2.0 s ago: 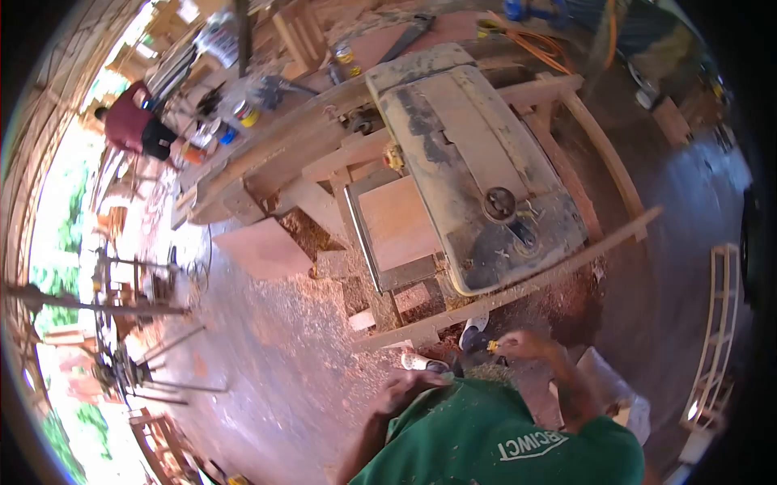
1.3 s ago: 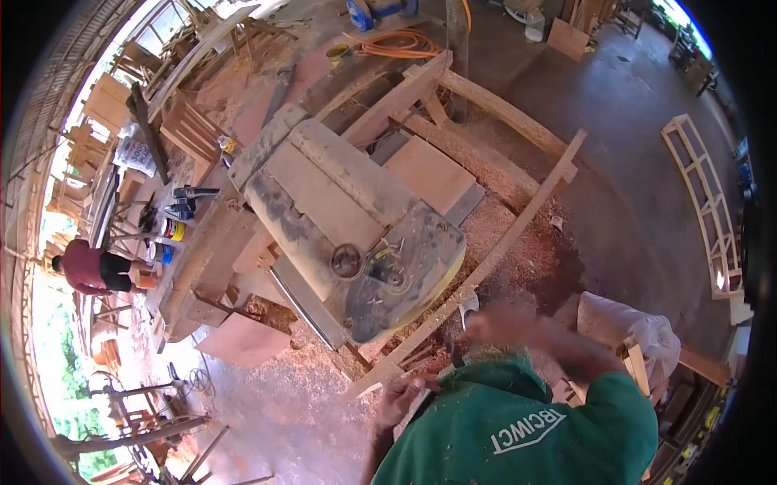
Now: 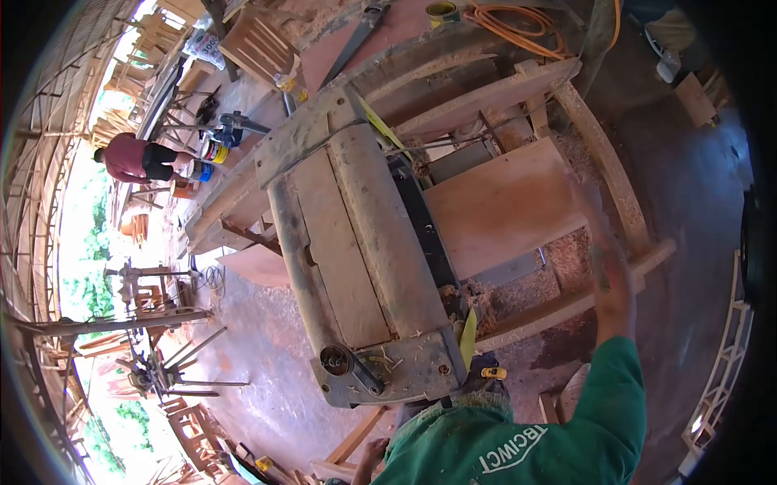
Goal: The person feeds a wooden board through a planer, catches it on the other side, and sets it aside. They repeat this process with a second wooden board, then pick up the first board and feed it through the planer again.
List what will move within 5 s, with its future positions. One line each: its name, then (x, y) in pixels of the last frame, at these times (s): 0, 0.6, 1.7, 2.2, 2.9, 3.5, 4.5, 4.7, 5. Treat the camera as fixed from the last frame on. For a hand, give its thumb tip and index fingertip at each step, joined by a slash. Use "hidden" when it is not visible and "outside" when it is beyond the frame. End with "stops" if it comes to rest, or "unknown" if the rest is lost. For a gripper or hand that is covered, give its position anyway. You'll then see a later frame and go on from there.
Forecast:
wide wooden board: (500, 209) (512, 206) (624, 254) outside (199, 391) (272, 324) (315, 278) (319, 273) (325, 271)
left hand: (389, 443)/(392, 442) (382, 430)/(387, 433) (385, 405)/(387, 406) outside/(316, 479) (188, 426)/(182, 414) (239, 358)/(243, 349) (276, 315)/(281, 309) (280, 311)/(285, 305) (288, 307)/(296, 302)
right hand: (568, 173)/(579, 177) (584, 164)/(593, 173) (720, 280)/(724, 272) unknown

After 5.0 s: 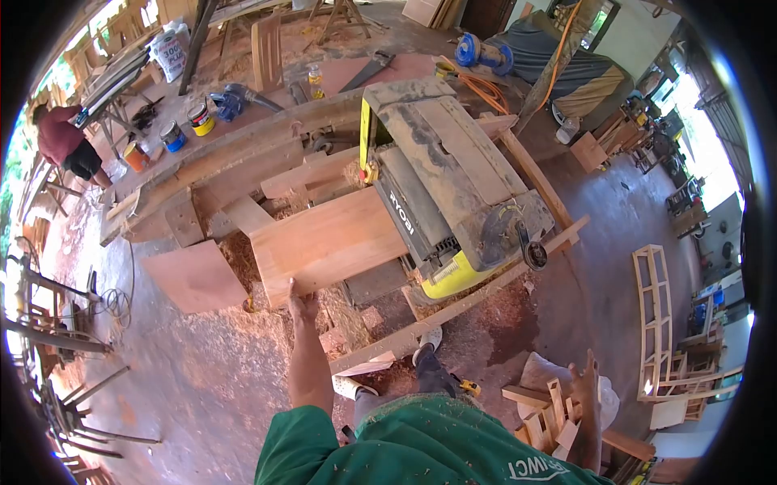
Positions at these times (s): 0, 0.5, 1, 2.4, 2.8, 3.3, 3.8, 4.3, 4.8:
wide wooden board: (334, 242) (341, 240) (347, 235) (347, 235) (454, 201) (457, 201) (462, 200) (468, 194) (473, 193)
left hand: (290, 280)/(296, 277) (309, 273)/(316, 273) (287, 327)/(293, 329) (408, 393)/(405, 400) (425, 401)/(424, 408) (421, 405)/(421, 409) (426, 397)/(423, 401) (429, 405)/(426, 409) (419, 401)/(421, 409)
right hand: (573, 366)/(591, 350) (573, 365)/(590, 347) (551, 360)/(567, 341) (513, 181)/(517, 176) (504, 173)/(502, 177) (503, 174)/(501, 178) (507, 173)/(507, 182) (517, 163)/(519, 175) (524, 165)/(524, 171)

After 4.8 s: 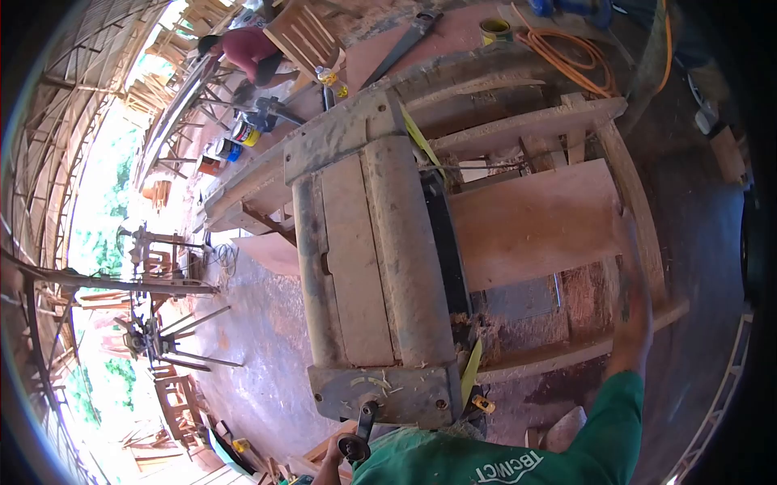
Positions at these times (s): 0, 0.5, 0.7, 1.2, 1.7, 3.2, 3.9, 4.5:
wide wooden board: (534, 226) (544, 231) (562, 243) (585, 350) outside (362, 318) (365, 290) (360, 296)
left hand: (352, 434)/(355, 439) (348, 433)/(350, 437) (343, 428)/(346, 430) (359, 406)/(362, 404) (354, 479)/(377, 482) (276, 392)/(281, 381) (262, 338)/(267, 332) (260, 346)/(260, 333)
right hand: (615, 201)/(619, 206) (633, 278)/(639, 268) (645, 300)/(651, 293) (643, 422)/(640, 412) outside (309, 401)/(310, 398) (375, 464)/(384, 461) (351, 470)/(361, 468)

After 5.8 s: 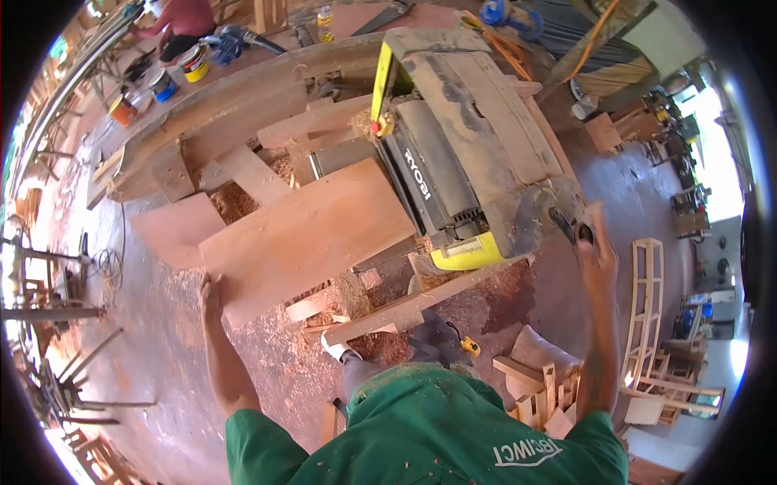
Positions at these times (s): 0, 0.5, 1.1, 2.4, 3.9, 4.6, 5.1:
wide wooden board: (310, 239) (317, 224) (328, 219) (350, 208) (529, 151) stops
left hand: (220, 280)/(219, 270) (223, 257)/(225, 257) (248, 240)/(248, 238) (297, 215)/(298, 212) (308, 330)/(310, 335) (308, 338)/(310, 344) (308, 338)/(309, 345)
right hand: (588, 238)/(594, 216) (554, 375)/(560, 372) (539, 382)/(540, 378) (529, 401)/(528, 400) (523, 381)/(523, 382) (512, 397)/(514, 393) (518, 392)/(521, 388)

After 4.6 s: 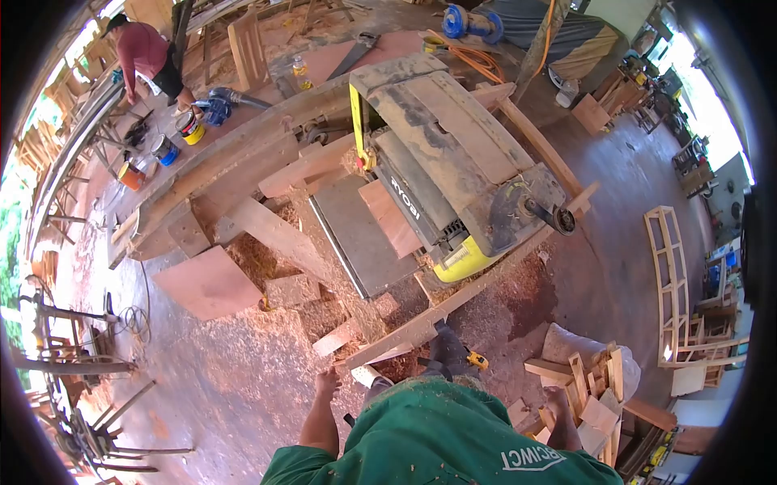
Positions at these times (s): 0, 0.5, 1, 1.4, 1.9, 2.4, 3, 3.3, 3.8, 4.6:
wide wooden board: (391, 218) (391, 218) (391, 218) (391, 218) (391, 218) (495, 171) (592, 181) (594, 280) (492, 371) (397, 366)
left hand: (333, 367)/(336, 372) (332, 367)/(335, 373) (323, 383)/(325, 391) (362, 402)/(363, 412) (386, 396)/(386, 409) (395, 401)/(395, 414) (387, 402)/(383, 408) (462, 352)/(461, 342) (504, 415)/(505, 387) (397, 379)/(405, 371)
right hand: (543, 395)/(545, 390) (545, 388)/(548, 383) (575, 266)/(577, 263) (551, 184)/(555, 181) (549, 168)/(544, 175) (541, 171)/(531, 176) (631, 215)/(625, 216) (598, 318)/(599, 321) (464, 393)/(446, 400) (446, 456)/(449, 446)

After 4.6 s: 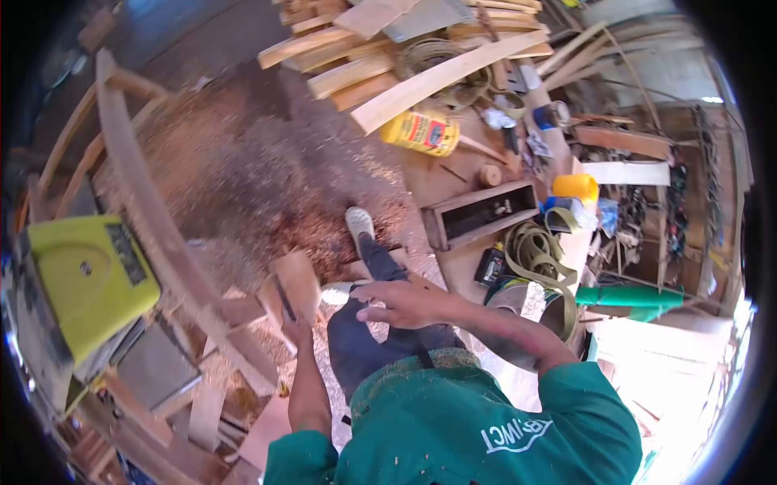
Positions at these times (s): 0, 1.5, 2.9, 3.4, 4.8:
wide wooden board: (295, 291) (282, 273) stops
wide wooden board: hidden (577, 248) (647, 238) (745, 240) (217, 431)
left hand: (297, 312)/(286, 301) (292, 322)/(294, 331) (287, 351)/(286, 358) (357, 355)/(337, 329) (283, 459)/(283, 446)
right hand: (367, 320)/(359, 298) (573, 307)/(564, 314) (681, 271)/(685, 276) unknown

